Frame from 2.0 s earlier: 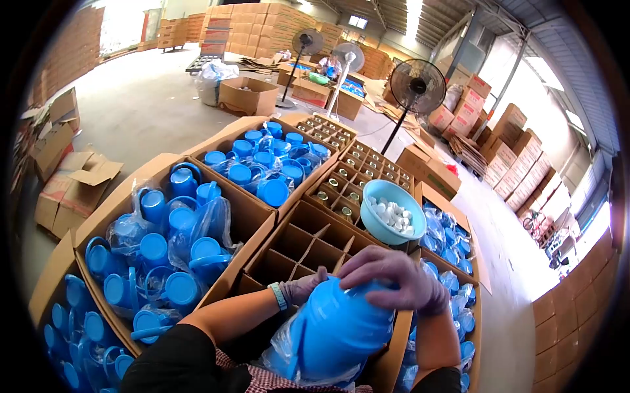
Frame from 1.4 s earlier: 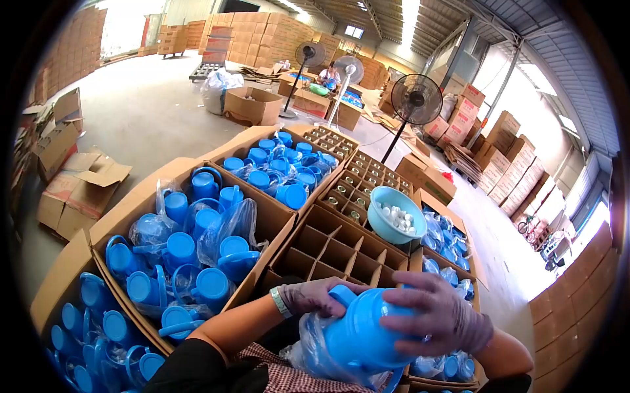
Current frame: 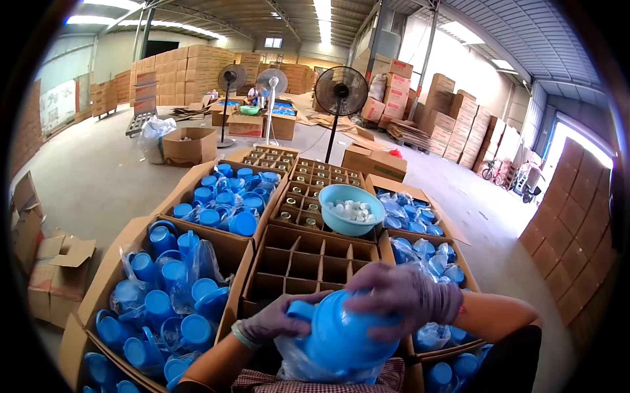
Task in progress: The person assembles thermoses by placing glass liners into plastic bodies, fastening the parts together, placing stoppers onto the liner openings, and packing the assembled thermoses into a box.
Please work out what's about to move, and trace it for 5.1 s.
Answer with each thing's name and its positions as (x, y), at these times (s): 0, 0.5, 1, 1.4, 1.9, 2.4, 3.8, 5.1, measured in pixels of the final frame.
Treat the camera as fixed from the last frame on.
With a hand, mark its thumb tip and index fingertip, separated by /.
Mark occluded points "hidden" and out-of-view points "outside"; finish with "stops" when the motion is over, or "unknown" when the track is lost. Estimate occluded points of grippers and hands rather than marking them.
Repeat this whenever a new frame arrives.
blue thermos in clear plastic bag: (340, 336) (345, 333) (335, 310) (304, 296) (286, 287) (277, 288) (290, 298) (232, 214)
left hand: (320, 332)/(330, 292) (325, 325)/(327, 292) (299, 302)/(298, 282) (223, 291)/(243, 278) (217, 300)/(231, 286) (215, 295)/(243, 281) (236, 307)/(254, 291) (170, 141)/(179, 145)
right hand: (369, 326)/(351, 298) (369, 314)/(358, 292) (390, 290)/(397, 253) (373, 322)/(379, 310) (337, 333)/(344, 307) (336, 326)/(337, 308) (358, 324)/(352, 311) (238, 234)/(213, 182)

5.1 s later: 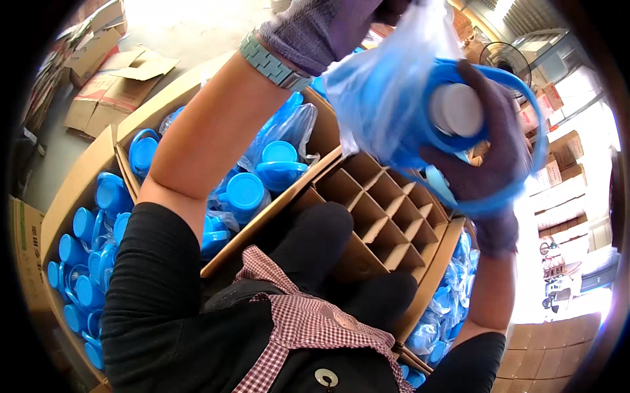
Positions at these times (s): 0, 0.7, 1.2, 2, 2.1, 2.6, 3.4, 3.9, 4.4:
blue thermos in clear plastic bag: (418, 113) (311, 127) (322, 140) (322, 140) (322, 140) (322, 140) (322, 140) (322, 140) hidden
red-striped cardboard box with dividers: (379, 218) (379, 218) (379, 218) (379, 218) (379, 218) (402, 221) (595, 272) (199, 74) (204, 72)
left hand: outside (289, 91)/(291, 91) (366, 124)/(370, 99) (328, 147)/(334, 118) (338, 161)/(349, 137) (323, 187)/(326, 185) (200, 255)/(128, 208) (183, 226)/(132, 195) (170, 163)/(134, 128)
right hand: (423, 146)/(461, 68) (331, 123)/(329, 106) (357, 210)/(364, 193) (406, 225)/(414, 207) (432, 241)/(441, 224) (410, 285)/(413, 285) unknown

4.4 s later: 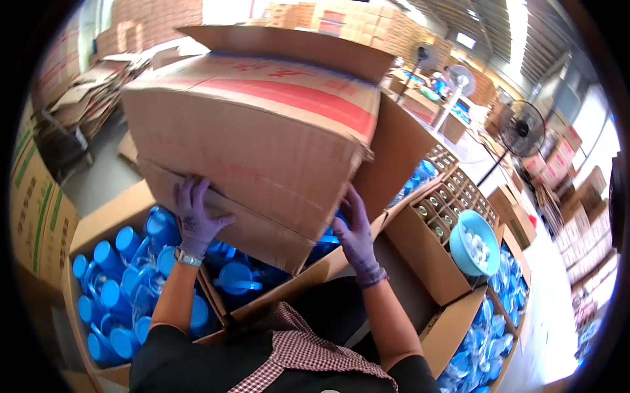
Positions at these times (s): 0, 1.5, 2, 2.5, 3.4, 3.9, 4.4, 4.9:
red-striped cardboard box with dividers: (266, 152) (276, 152) (312, 175) (304, 209) (376, 245) (373, 190) (368, 207) (339, 227)
left hand: (229, 215)/(206, 180) (238, 230)/(248, 206) (174, 259)/(153, 248) (149, 283)/(137, 221) (334, 215)/(361, 204) (292, 137)/(340, 105) (320, 279)/(348, 252) (244, 218)/(237, 211)
right hand: (331, 219)/(346, 188) (268, 240)/(265, 224) (463, 256)/(461, 245) (334, 186)/(346, 148) (450, 320)/(455, 308) (451, 273)/(457, 259) (373, 217)/(373, 205) (416, 270)/(402, 263)

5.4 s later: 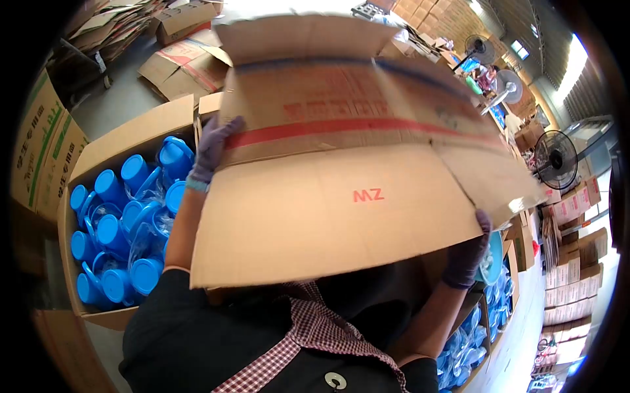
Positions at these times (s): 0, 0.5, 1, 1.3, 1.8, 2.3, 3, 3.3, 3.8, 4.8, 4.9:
red-striped cardboard box with dividers: (349, 157) (217, 19) (202, 55) stops
light blue plastic basin: (491, 257) (491, 257) (491, 257) (491, 257) (491, 257) (491, 257) (491, 257) (491, 257) (491, 257) (483, 218) (484, 214)
left hand: (236, 119)/(238, 109) (171, 50)/(155, 56) (358, 181)/(362, 159) (340, 248)/(338, 251) (375, 245)/(367, 247) (443, 212)/(443, 204) (425, 206)/(430, 202) (427, 236)/(427, 230) (462, 215)/(462, 202) (510, 201)/(507, 197) (513, 199)/(511, 195)
right hand: (465, 215)/(464, 204) (408, 130)/(421, 98) (430, 324)/(437, 318) (387, 364)/(383, 358) (386, 347)/(381, 343) (419, 325)/(413, 324) (465, 308)/(464, 306) (462, 294)/(466, 291) (512, 293)/(512, 288) (474, 255)/(472, 253) (473, 246)/(471, 245)

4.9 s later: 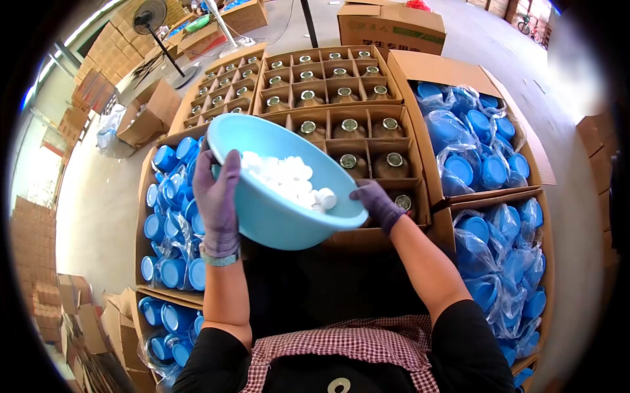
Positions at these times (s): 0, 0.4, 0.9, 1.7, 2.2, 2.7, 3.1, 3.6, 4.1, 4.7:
light blue plastic basin: (283, 183) (284, 179) (256, 181) (327, 69) stops
white stopper: hidden hidden hidden (358, 151) (358, 151) (358, 151) (358, 151) (382, 141) (393, 152) hidden
white stopper: hidden hidden hidden hidden hidden (337, 148) (337, 147) (323, 136) (310, 127) (307, 126)
left hand: (230, 152)/(229, 140) (232, 156)/(229, 151) (185, 201)/(188, 189) (315, 155)/(319, 145) (303, 158)/(300, 144) (311, 169)/(310, 149) (331, 164)/(334, 143) (317, 124)/(309, 117) (316, 135)/(313, 115) (333, 160)/(337, 146)
right hand: (351, 195)/(348, 192) (343, 196)/(339, 193) (322, 186)/(320, 180) (338, 126)/(343, 117) (335, 128)/(336, 120) (364, 125)/(380, 119) (372, 115)/(377, 117) (376, 149)/(386, 137) (391, 159)/(394, 146) (376, 149)/(375, 143)

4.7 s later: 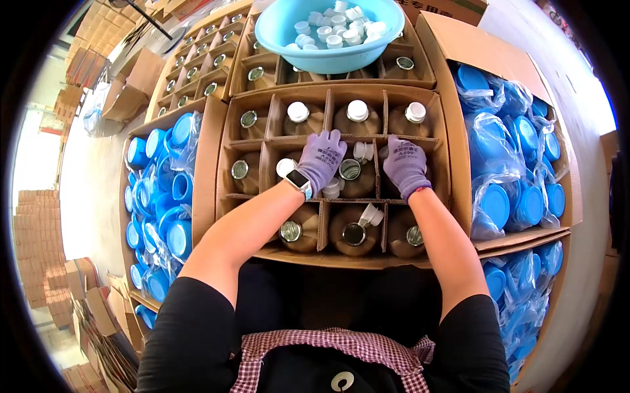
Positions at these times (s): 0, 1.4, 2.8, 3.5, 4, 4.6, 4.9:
white stopper: (332, 189) (339, 185) (239, 169) stops
white stopper: (371, 215) (371, 215) (374, 212) (352, 236) stops
white stopper: hidden (401, 192) (392, 207) (415, 237) stops
left hand: (332, 166)/(339, 147) (341, 193)/(324, 172) (233, 175)/(220, 149) (219, 181)/(193, 154) stops
right hand: (393, 154)/(392, 144) (387, 205)/(394, 188) (370, 220)/(373, 203) (330, 230)/(327, 211) (371, 50)/(370, 44) (365, 43)/(368, 37) (244, 112)/(245, 94)

